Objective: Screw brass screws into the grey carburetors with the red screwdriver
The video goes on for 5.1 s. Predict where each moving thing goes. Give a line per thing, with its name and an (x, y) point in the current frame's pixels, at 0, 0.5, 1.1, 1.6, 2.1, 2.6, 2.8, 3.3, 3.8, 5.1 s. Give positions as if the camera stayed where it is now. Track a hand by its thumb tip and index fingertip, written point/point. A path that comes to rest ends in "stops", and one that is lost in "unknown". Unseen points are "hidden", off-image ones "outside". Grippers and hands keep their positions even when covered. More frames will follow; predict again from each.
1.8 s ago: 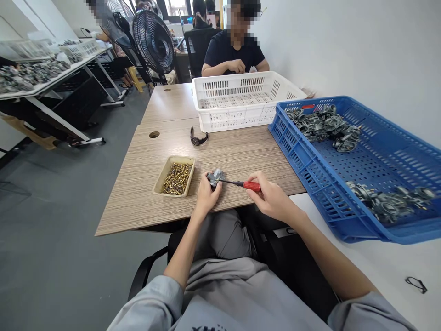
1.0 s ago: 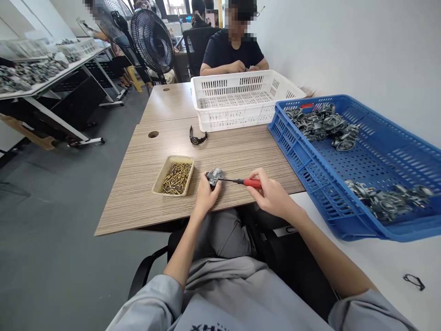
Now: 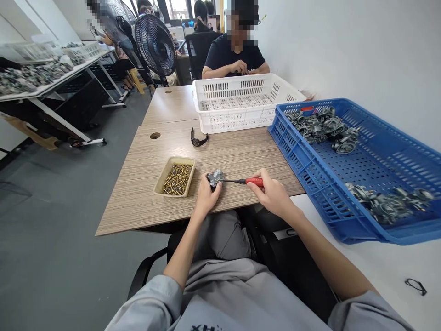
red screwdriver: (242, 181) (241, 183) (242, 182) (242, 182) (242, 180) (242, 180) (241, 181) (241, 182) (248, 169) (237, 168)
grey carburetor: (215, 178) (215, 178) (215, 177) (215, 178) (214, 178) (213, 178) (213, 178) (213, 178) (215, 178) (391, 155)
right hand: (249, 184)/(253, 182) (247, 187)/(251, 184) (247, 186)/(252, 183) (248, 185)/(252, 183) (248, 183)/(252, 181) (247, 183)/(252, 180) (248, 184)/(251, 181) (248, 184)/(252, 184) (253, 173)/(253, 170) (354, 161)/(388, 140)

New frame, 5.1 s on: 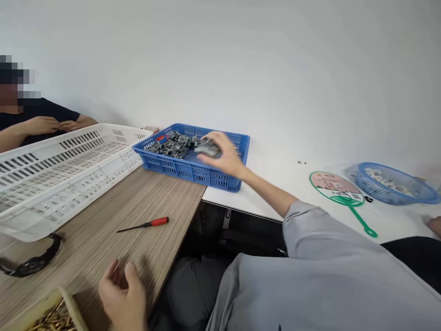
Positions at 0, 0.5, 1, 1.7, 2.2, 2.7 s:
left hand: (132, 262)/(115, 259) (136, 261)/(121, 258) (139, 259)/(124, 258) (133, 266)/(123, 265) (139, 266)/(128, 260) (144, 265)/(135, 258)

